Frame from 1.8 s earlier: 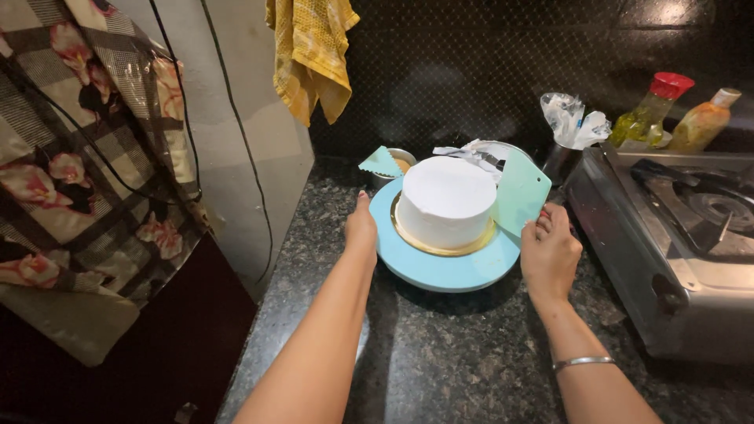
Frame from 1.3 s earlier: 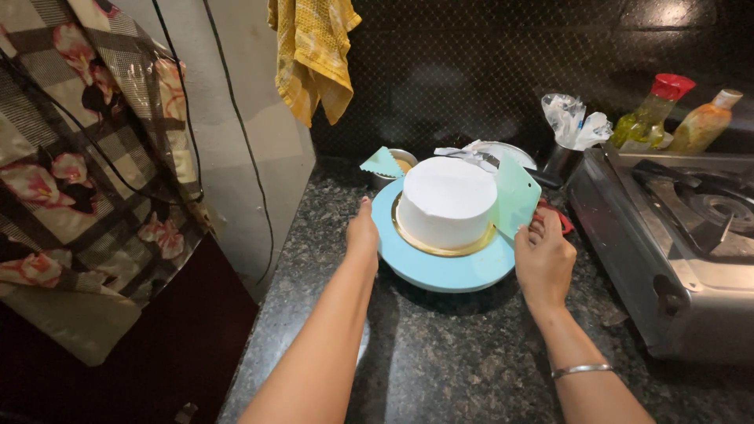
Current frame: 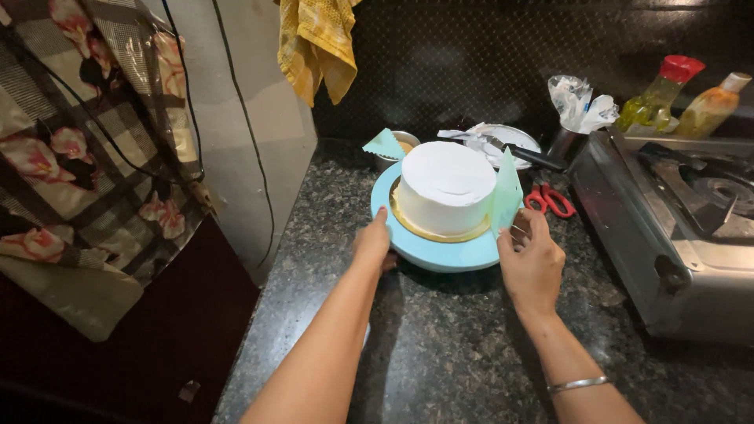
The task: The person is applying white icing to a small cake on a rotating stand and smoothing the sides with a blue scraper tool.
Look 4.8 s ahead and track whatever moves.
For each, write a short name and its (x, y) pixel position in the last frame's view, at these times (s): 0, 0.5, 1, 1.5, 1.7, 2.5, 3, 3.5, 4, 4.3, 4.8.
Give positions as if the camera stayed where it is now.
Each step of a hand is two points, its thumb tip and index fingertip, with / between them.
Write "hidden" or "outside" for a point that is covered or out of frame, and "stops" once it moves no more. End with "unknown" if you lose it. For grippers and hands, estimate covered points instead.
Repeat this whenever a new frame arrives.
left hand: (383, 206)/(384, 236) (392, 213)/(390, 235) (397, 217)/(393, 240) (407, 224)/(405, 250) (411, 234)/(414, 269) (420, 241)/(416, 259) (427, 249)/(423, 273) (435, 256)/(426, 276) (419, 239)/(412, 255) (435, 251)/(428, 272) (434, 251)/(427, 264)

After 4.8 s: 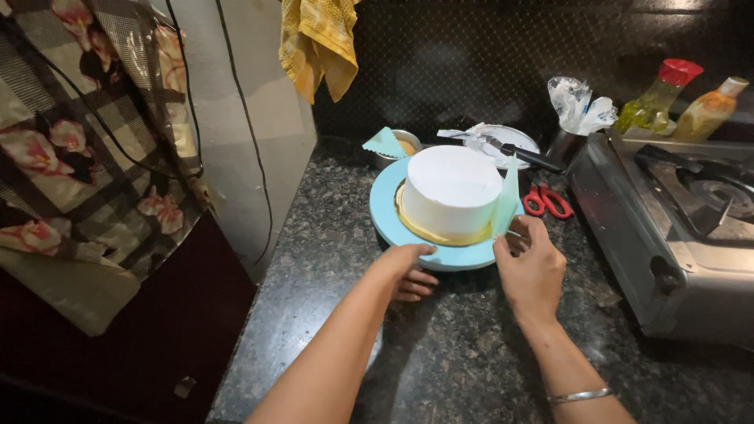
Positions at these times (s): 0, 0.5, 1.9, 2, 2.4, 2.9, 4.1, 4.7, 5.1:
light blue plastic scraper: (508, 198) (509, 199) (504, 198) (504, 198) (501, 199) (501, 198) (543, 52) (502, 64) (495, 49)
left hand: (433, 250)/(426, 262) (429, 244)/(414, 264) (434, 249)/(418, 259) (422, 240)/(407, 250) (446, 256)/(435, 269) (448, 254)/(440, 262) (486, 24)/(470, 22) (503, 23)/(486, 32) (464, 17)/(452, 40)
right hand: (498, 235)/(515, 220) (498, 236)/(513, 222) (494, 236)/(510, 221) (495, 237)/(511, 222) (494, 236)/(510, 221) (494, 235)/(511, 218) (592, 67)/(596, 38) (542, 24)/(510, 24) outside

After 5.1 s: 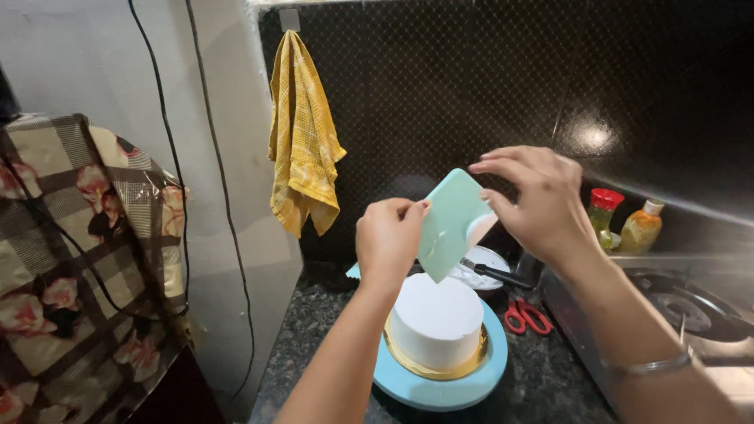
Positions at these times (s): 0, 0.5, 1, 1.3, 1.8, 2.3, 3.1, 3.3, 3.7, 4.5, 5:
light blue plastic scraper: (452, 224) (465, 237) (467, 254) (455, 236) (386, 186) (381, 179) (383, 210) (384, 212) (382, 214) (384, 226) (440, 260)
left hand: (424, 203)/(417, 215) (421, 222)/(431, 240) (438, 236)/(446, 237) (424, 215)/(433, 214) (348, 184)/(359, 180) (359, 189)/(369, 191) (365, 219)/(372, 219) (364, 217)/(372, 222) (364, 223)/(371, 225) (367, 234)/(372, 236) (417, 256)/(416, 240)
right hand: (481, 195)/(478, 170) (494, 260)/(493, 228) (469, 286)/(458, 265) (484, 245)/(470, 225) (486, 225)/(485, 235) (471, 258)/(470, 260) (475, 276)/(477, 273) (474, 272)/(470, 274) (476, 267)/(477, 267) (485, 277)/(490, 276) (455, 241)/(452, 211)

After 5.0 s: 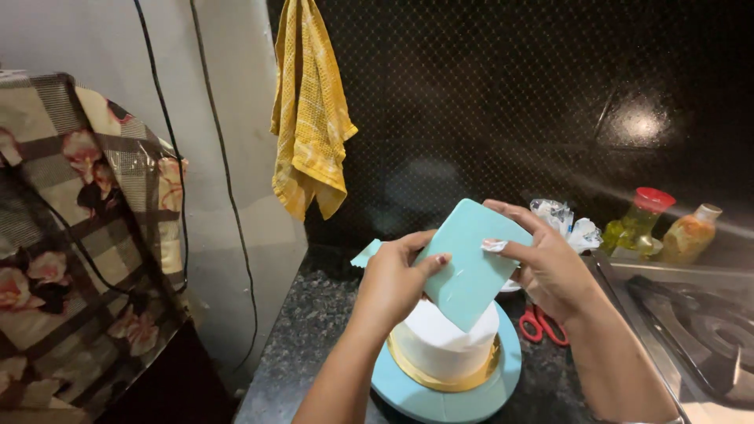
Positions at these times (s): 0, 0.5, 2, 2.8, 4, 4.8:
light blue plastic scraper: (471, 261) (496, 236) (524, 232) (520, 237) (509, 245) (487, 166)
blue cake turntable: (444, 356) (439, 346) (437, 337) (444, 341) (444, 346) (447, 349)
white iced cake on gold board: (445, 334) (442, 327) (432, 320) (443, 325) (445, 330) (443, 336)
left hand: (447, 257)/(446, 237) (356, 280)/(373, 296) (349, 302)/(357, 321) (366, 317)/(370, 348) (351, 299)/(368, 317) (441, 175)/(445, 201)
right hand: (491, 243)/(487, 207) (515, 259)/(529, 224) (543, 269)/(540, 242) (538, 274)/(536, 254) (526, 278)/(522, 259) (513, 197)/(510, 176)

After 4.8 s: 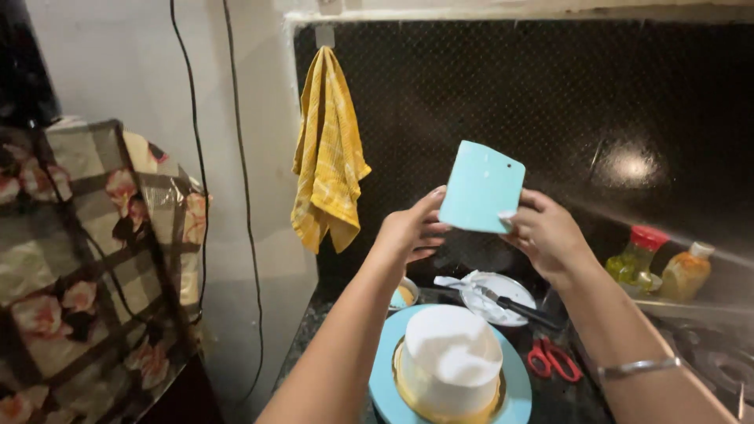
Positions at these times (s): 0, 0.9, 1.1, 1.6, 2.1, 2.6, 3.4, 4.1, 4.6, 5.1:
light blue plastic scraper: (482, 188) (476, 154) (473, 164) (461, 193) (457, 196) (444, 195) (434, 205) (428, 214) (418, 217) (381, 253)
black-handled icing spatula: (500, 300) (500, 300) (500, 300) (490, 295) (489, 274) (528, 247) (535, 279) (532, 273) (533, 284) (543, 254)
left hand: (439, 195)/(443, 220) (456, 179)/(458, 189) (455, 188)/(454, 199) (445, 214)/(442, 226) (442, 217)/(439, 227) (429, 216)/(429, 226) (418, 222)/(421, 231) (413, 233)/(415, 241) (404, 235)/(407, 242) (375, 269)/(374, 271)
right hand: (506, 216)/(503, 197) (506, 231)/(500, 227) (499, 260)/(499, 252) (506, 317)/(501, 298) (498, 299)/(497, 279) (537, 261)/(540, 249) (547, 282)/(549, 269) (534, 281)/(537, 275) (538, 288)/(542, 294) (554, 263)/(545, 265)

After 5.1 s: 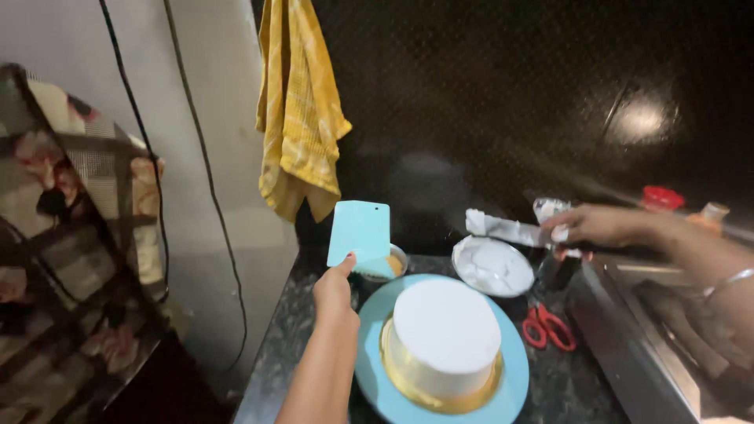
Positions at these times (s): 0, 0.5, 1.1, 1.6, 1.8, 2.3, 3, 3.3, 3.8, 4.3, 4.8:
light blue plastic scraper: (359, 236) (354, 275) (346, 283) (344, 288) (341, 286) (345, 286) (352, 284) (350, 286) stops
black-handled icing spatula: (544, 237) (538, 256) (430, 287) (394, 298) (385, 303) (375, 322) (383, 304) (377, 320) (381, 321) (379, 306) (391, 295)
left hand: (352, 255)/(351, 256) (347, 295)/(346, 299) (336, 306)/(335, 306) (332, 310)/(335, 310) (331, 308)/(333, 310) (335, 308)/(338, 307) (342, 306)/(347, 306) (340, 307)/(345, 309) (341, 308)/(345, 307) (339, 309)/(343, 308) (335, 314)/(338, 314)
right hand: (554, 242)/(543, 244) (565, 242)/(532, 253) (461, 271)/(429, 293) (415, 290)/(425, 291) (405, 301)/(410, 299) (400, 325)/(410, 315) (402, 322)/(414, 302) (399, 334)/(410, 318) (400, 338)/(413, 323) (392, 331)/(411, 323) (396, 317)/(412, 306)

